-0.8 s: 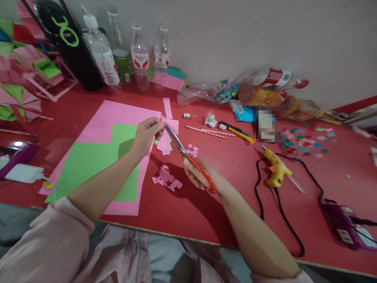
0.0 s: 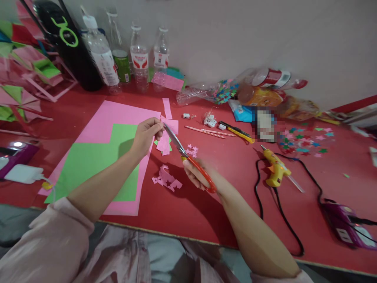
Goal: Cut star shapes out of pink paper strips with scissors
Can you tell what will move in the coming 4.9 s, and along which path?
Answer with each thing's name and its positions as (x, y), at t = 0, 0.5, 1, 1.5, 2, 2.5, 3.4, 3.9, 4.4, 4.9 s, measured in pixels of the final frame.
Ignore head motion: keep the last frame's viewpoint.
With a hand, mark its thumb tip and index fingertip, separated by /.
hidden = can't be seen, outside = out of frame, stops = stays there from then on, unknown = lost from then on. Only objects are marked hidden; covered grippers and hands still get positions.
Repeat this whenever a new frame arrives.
pink paper strip with star cutouts: (171, 125) (171, 125) (173, 119) (173, 118) (173, 118) (173, 118) (173, 124) (165, 114) stops

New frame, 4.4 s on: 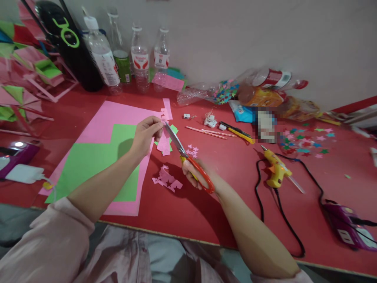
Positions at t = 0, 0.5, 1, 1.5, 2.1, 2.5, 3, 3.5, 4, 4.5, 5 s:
pink paper strip with star cutouts: (165, 115) (165, 115) (165, 115) (164, 115) (164, 115) (164, 115) (165, 116) (168, 124) (172, 129) stops

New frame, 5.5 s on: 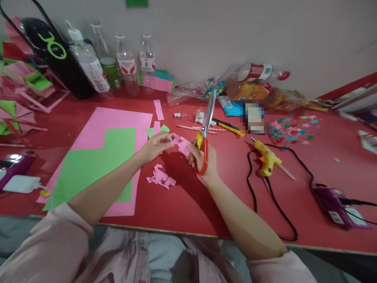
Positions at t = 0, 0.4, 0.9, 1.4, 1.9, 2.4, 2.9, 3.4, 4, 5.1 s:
scissors with red and yellow handles: (204, 135) (221, 131) (207, 135) (196, 139) (190, 141) (181, 154) stops
pink paper strip with star cutouts: (181, 144) (198, 134) (184, 140) (179, 140) (176, 135) (153, 113) (156, 114) stops
left hand: (174, 142)/(170, 145) (181, 151)/(179, 151) (184, 147)/(180, 148) (180, 150)/(175, 154) (176, 144)/(170, 149) (155, 123)/(153, 131) (158, 124)/(155, 133) stops
right hand: (187, 143)/(192, 148) (204, 137)/(206, 141) (189, 142)/(191, 148) (181, 146)/(186, 151) (178, 147)/(184, 155) (170, 162)/(188, 164) (170, 162)/(187, 166) (171, 158)/(185, 164) stops

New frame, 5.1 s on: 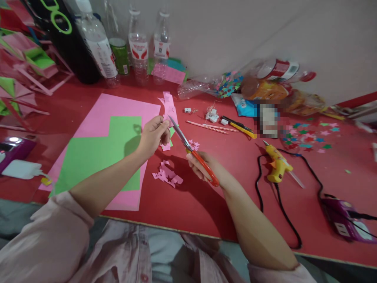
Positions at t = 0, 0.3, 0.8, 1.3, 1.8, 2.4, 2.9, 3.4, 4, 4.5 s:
pink paper strip with star cutouts: (169, 108) (169, 108) (166, 112) (166, 112) (164, 115) (165, 119) (162, 118) (162, 118) (166, 117) (166, 105)
right hand: (183, 154)/(192, 165) (182, 154)/(193, 165) (182, 154)/(192, 165) (188, 152)/(189, 168) (187, 154)/(190, 169) (185, 151)/(188, 168) (180, 151)/(184, 167) (178, 152)/(184, 168) (180, 151)/(188, 165) (179, 150)/(187, 164)

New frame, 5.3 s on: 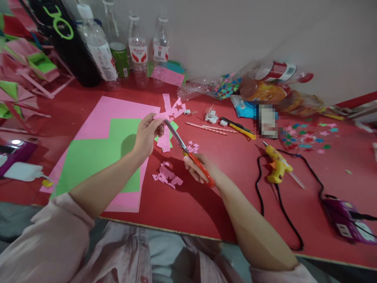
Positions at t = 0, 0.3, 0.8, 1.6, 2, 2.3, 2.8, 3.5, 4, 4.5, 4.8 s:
pink paper strip with star cutouts: (173, 111) (175, 114) (175, 114) (175, 114) (174, 112) (172, 110) (171, 109) (171, 108) (174, 107) (178, 113) (177, 120)

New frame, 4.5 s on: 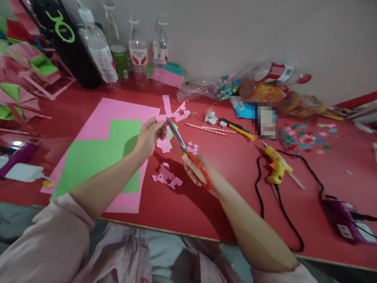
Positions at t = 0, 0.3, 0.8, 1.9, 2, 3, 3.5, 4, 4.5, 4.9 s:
pink paper strip with star cutouts: (177, 114) (176, 121) (176, 127) (177, 128) (177, 128) (175, 129) (175, 129) (178, 127) (180, 123) (180, 122)

